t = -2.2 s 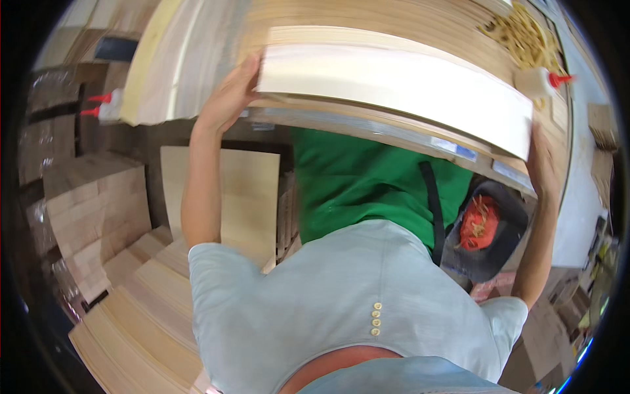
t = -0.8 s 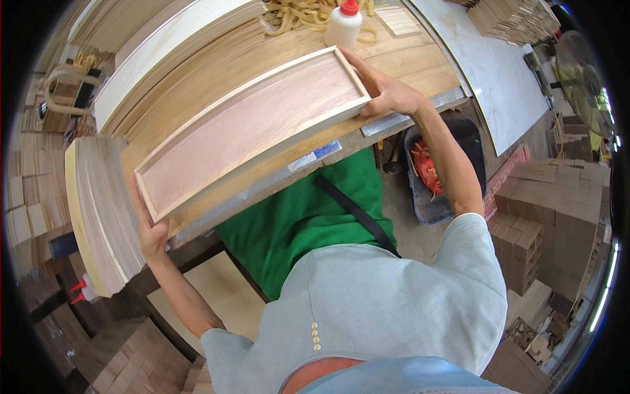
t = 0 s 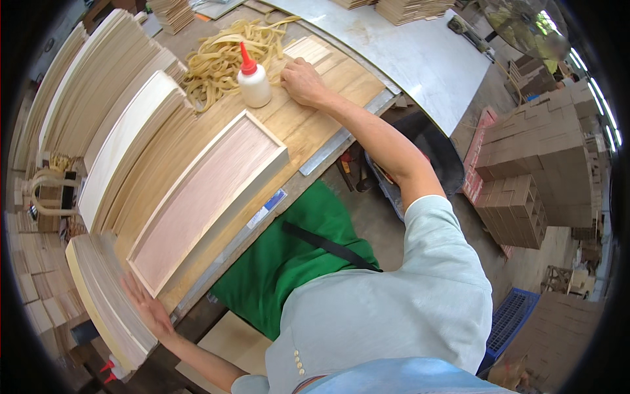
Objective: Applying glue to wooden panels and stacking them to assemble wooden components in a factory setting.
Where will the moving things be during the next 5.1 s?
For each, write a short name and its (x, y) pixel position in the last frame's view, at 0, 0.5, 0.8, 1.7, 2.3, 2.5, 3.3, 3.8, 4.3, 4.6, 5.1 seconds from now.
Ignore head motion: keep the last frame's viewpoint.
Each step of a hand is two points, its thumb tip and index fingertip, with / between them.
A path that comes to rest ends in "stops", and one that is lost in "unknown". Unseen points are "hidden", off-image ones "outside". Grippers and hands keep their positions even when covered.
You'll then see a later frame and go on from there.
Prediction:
long open wooden box: (202, 200) (202, 200) (202, 200) (202, 200) (206, 201) (209, 198) (213, 202) (210, 203) (212, 207) stops
yellow rubber band: (285, 75) (303, 85) (243, 243) (188, 214) hidden hidden hidden hidden hidden hidden hidden
left hand: (144, 306)/(124, 279) (209, 299)/(196, 288) (249, 245)/(227, 218) (142, 271)/(128, 252) (126, 254)/(131, 250) (126, 253)/(130, 250) (140, 277)/(144, 265) (151, 295)/(127, 279) (158, 291)/(142, 278) (163, 297)/(146, 280) (145, 300)/(130, 295)
right hand: (283, 81)/(283, 78) (310, 90)/(305, 92) (252, 242)/(241, 235) (263, 109)/(251, 96) (255, 91)/(257, 96) (260, 95)/(253, 102) (280, 115)/(286, 134) (300, 165)/(259, 107) (249, 103)/(229, 92) (225, 83)/(223, 83) (187, 27)/(188, 18)

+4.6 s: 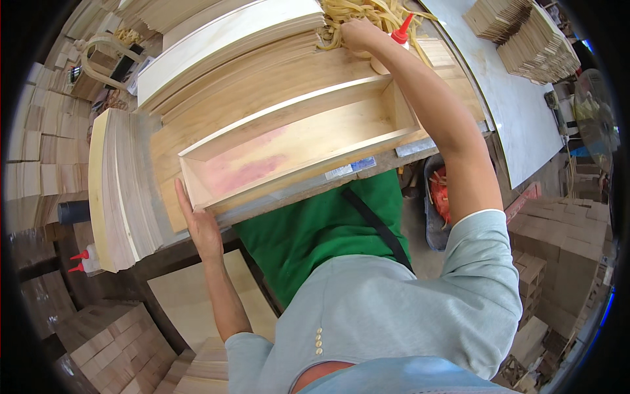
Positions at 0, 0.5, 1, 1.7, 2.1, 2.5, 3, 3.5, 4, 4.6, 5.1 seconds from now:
long open wooden box: (295, 141) (293, 141) (293, 141) (293, 141) (293, 141) (292, 138) (297, 139) (286, 141) (282, 137) (285, 145) (287, 144)
yellow rubber band: hidden hidden (378, 15) (300, 157) (281, 150) (298, 167) hidden hidden hidden hidden hidden
left hand: (194, 208)/(177, 182) (169, 203)/(153, 191) (272, 102)/(264, 66) (172, 224)/(162, 194) (185, 185)/(172, 156) (181, 165)/(183, 150) (174, 152)/(185, 152) (220, 199)/(195, 138) (215, 204)/(185, 142) (222, 208)/(195, 140) (165, 182)/(193, 166)
right hand: (350, 37)/(346, 36) outside outside (422, 103)/(413, 85) (411, 91)/(403, 69) (404, 73)/(395, 69) (401, 69)/(390, 73) (384, 132)/(355, 73) (387, 124)/(353, 63) (386, 142)/(350, 78) (352, 145)/(302, 93)

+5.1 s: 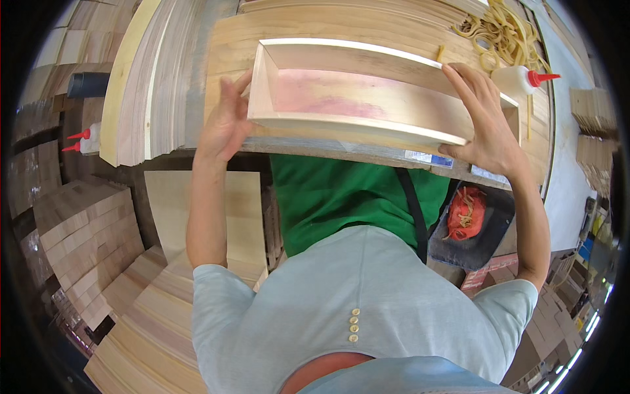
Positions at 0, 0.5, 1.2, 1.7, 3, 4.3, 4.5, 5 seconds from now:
long open wooden box: (379, 97) (375, 104) (377, 104) (378, 101) (384, 107) (403, 112) (402, 113) (387, 103)
left hand: (225, 75)/(261, 69) (247, 72)/(276, 63) (246, 76)/(275, 71) (259, 82)/(248, 60) (277, 137)/(240, 51) (279, 142)/(284, 49) (280, 141)/(288, 50) (271, 131)/(285, 42)
right hand: (450, 142)/(442, 67) (451, 150)/(441, 81) (452, 148)/(442, 81) (486, 124)/(495, 81) (523, 79)/(518, 56) (507, 100)/(498, 97) (512, 105)/(502, 97) (487, 151)/(495, 86)

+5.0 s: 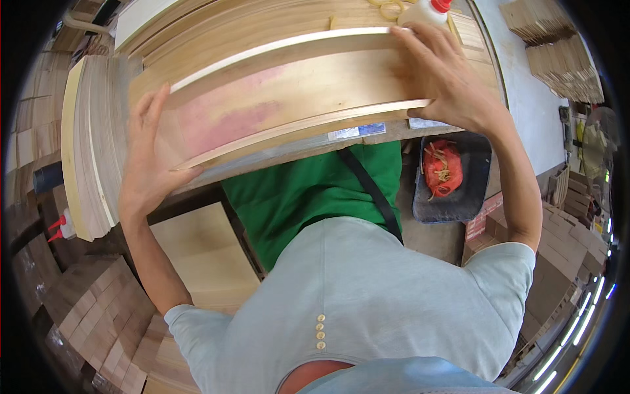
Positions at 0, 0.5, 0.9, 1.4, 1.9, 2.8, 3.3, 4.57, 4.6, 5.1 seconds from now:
long open wooden box: (293, 97) (293, 100) (268, 105) (269, 98) (296, 81) (214, 278) (210, 286) hidden hidden hidden
pale white wooden panel: (143, 14) (143, 14) (143, 14) (143, 14) (143, 14) (143, 14) (143, 14) (143, 14) (143, 14) outside
left hand: (194, 168)/(173, 88) (204, 160)/(195, 84) (195, 159)/(157, 97) (171, 159)/(174, 140) (207, 172)/(189, 163) (224, 286)/(217, 293) (229, 268)/(210, 276) (116, 61)/(101, 51) (111, 61)/(95, 54) (127, 37)/(118, 38)
right hand: (415, 100)/(391, 30) (405, 105)/(376, 36) (403, 105)/(394, 29) (385, 45)/(373, 29) (385, 26)/(374, 18) (253, 243)/(241, 238) (257, 232)/(244, 226) outside outside outside

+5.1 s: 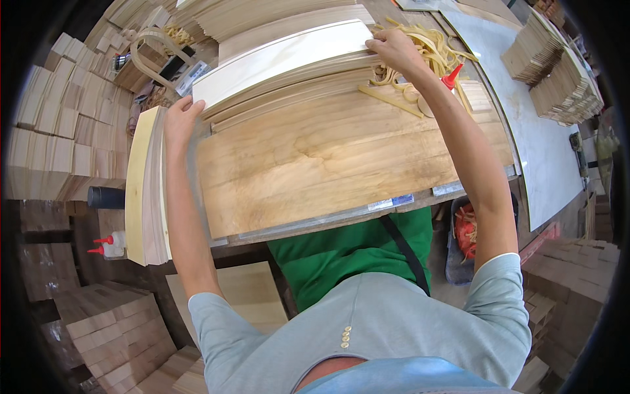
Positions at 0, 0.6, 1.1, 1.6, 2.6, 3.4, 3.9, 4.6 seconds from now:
white glue bottle with red nozzle: (440, 93) (440, 93) (440, 93) (440, 93) (436, 97) (349, 184) (325, 125) (233, 121)
pale white wooden panel: (281, 57) (309, 115) (336, 204) (345, 194) (332, 189) (281, 205) (304, 202) (296, 197)
tan striped wooden panel: (285, 77) (314, 135) (311, 144) stops
left hand: (202, 101)/(191, 98) (212, 155)/(199, 144) (250, 238)/(235, 221) (263, 231)/(243, 185) (266, 225)/(243, 180) (369, 187)/(354, 153) (314, 221)/(291, 171) (302, 222)/(282, 172)
right hand: (369, 45)/(373, 47) (404, 108)/(410, 102) (419, 212)/(423, 193) (401, 207)/(408, 156) (427, 111)/(440, 91) (386, 197)/(384, 136) (357, 111)/(343, 90) (239, 113)/(241, 91)

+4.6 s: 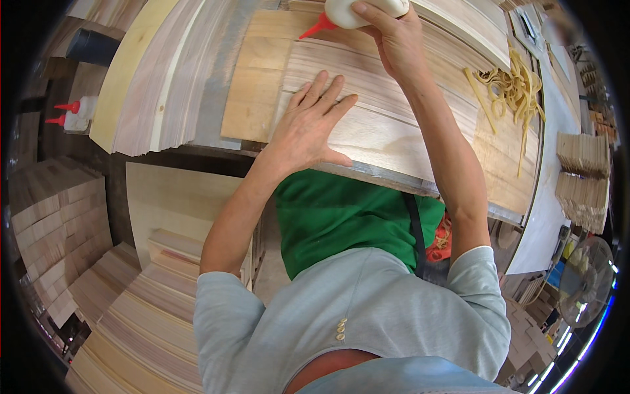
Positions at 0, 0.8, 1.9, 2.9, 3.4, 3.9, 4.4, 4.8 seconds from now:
white glue bottle with red nozzle: (356, 8) (342, 13) (451, 55) (524, 123) (535, 140) (367, 61) (343, 63) (371, 73)
pale white wooden panel: (372, 135) (378, 139) (389, 142) (392, 141) (391, 143) (365, 134) (361, 134) (367, 135)
left hand: (343, 161)/(354, 95) (342, 162)/(353, 97) (334, 161)/(349, 94) (324, 159)/(341, 91) (307, 147)/(316, 67) (288, 137)/(284, 61) (291, 137)/(283, 62) (287, 135)/(283, 62)
right hand: (357, 4)/outside (339, 11)/outside (436, 56)/(456, 34) (507, 119)/(523, 102) (531, 137)/(537, 122) (355, 63)/(371, 32) (327, 67)/(350, 29) (353, 77)/(380, 41)

